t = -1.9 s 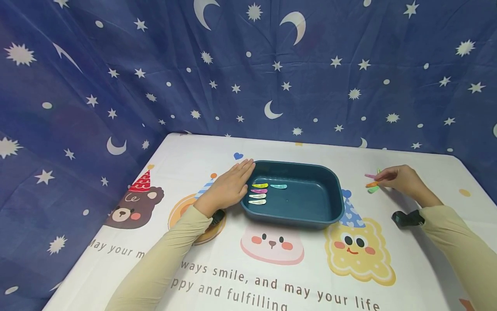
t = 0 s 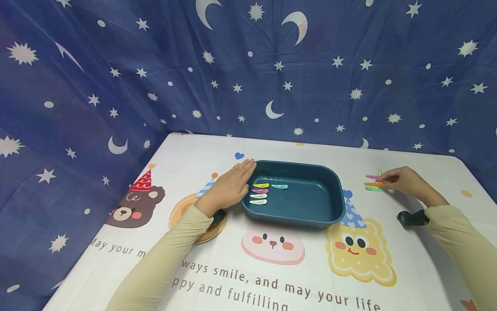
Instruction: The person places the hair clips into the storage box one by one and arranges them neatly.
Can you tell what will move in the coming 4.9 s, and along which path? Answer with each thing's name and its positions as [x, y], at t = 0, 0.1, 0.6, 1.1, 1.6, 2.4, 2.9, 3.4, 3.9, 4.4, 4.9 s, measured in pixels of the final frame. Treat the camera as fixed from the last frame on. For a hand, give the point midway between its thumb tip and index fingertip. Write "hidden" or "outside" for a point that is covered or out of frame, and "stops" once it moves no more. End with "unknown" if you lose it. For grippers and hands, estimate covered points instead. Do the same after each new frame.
orange hair clip: [374, 184] [374, 184] [373, 183] [373, 183] [374, 181] [372, 172] [367, 167] [353, 164] [328, 168] [307, 175] [293, 179]
right hand: [379, 186] [378, 185] [378, 186] [378, 185] [379, 183] [377, 176] [372, 172] [358, 169] [335, 172] [315, 177] [299, 182]

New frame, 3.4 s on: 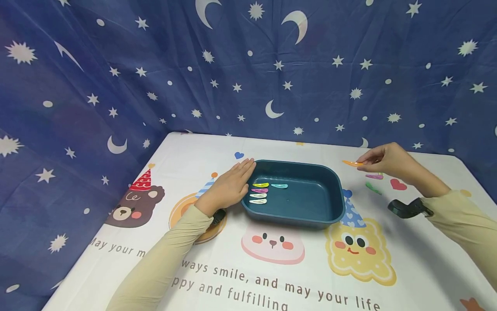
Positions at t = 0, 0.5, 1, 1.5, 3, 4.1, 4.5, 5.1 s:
orange hair clip: [353, 163] [328, 167] [307, 174] [293, 179] [280, 191] stops
right hand: [358, 169] [335, 172] [315, 177] [299, 181] [286, 191] stops

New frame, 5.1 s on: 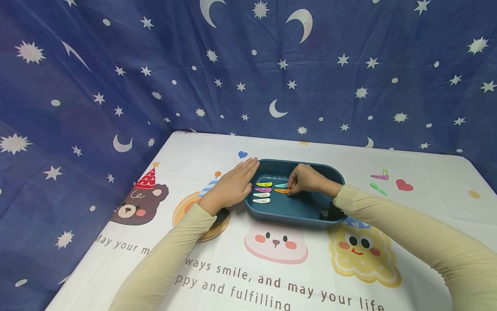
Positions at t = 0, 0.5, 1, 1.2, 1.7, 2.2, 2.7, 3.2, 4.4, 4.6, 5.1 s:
right hand: [289, 193] [291, 192] [291, 188] [291, 186] [298, 178] [313, 169] [335, 159] [359, 162] [373, 177] [372, 178] [367, 182]

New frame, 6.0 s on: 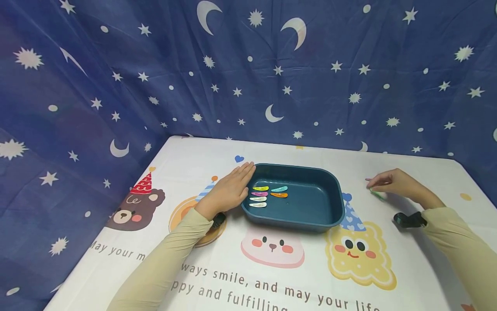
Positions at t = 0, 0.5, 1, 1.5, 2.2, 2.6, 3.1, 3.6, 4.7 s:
green hair clip: [376, 194] [377, 197] [377, 197] [377, 197] [377, 197] [377, 196] [376, 194] [377, 186] [357, 176]
right hand: [367, 189] [375, 192] [377, 195] [379, 197] [380, 198] [381, 199] [383, 197] [384, 190] [362, 180]

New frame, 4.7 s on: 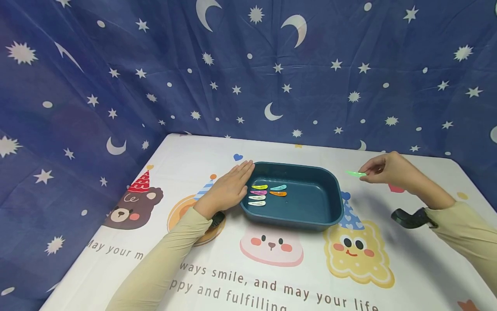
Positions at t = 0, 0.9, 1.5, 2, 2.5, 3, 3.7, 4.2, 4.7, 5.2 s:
green hair clip: [357, 175] [316, 177] [295, 184] [284, 189] [280, 193] [278, 198] stops
right hand: [361, 178] [323, 180] [302, 185] [291, 190] [286, 194] [284, 198] [282, 200] [285, 199] [288, 195] [292, 189]

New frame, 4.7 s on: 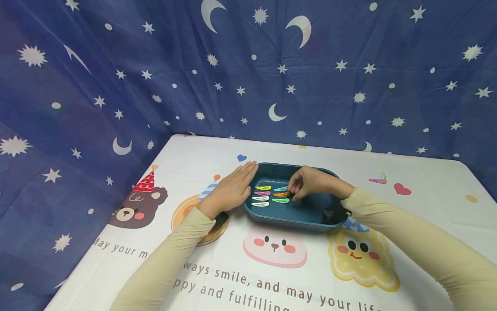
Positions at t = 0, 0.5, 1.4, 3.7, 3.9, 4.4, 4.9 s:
right hand: [291, 197] [296, 190] [334, 166] [384, 178] [384, 179] stops

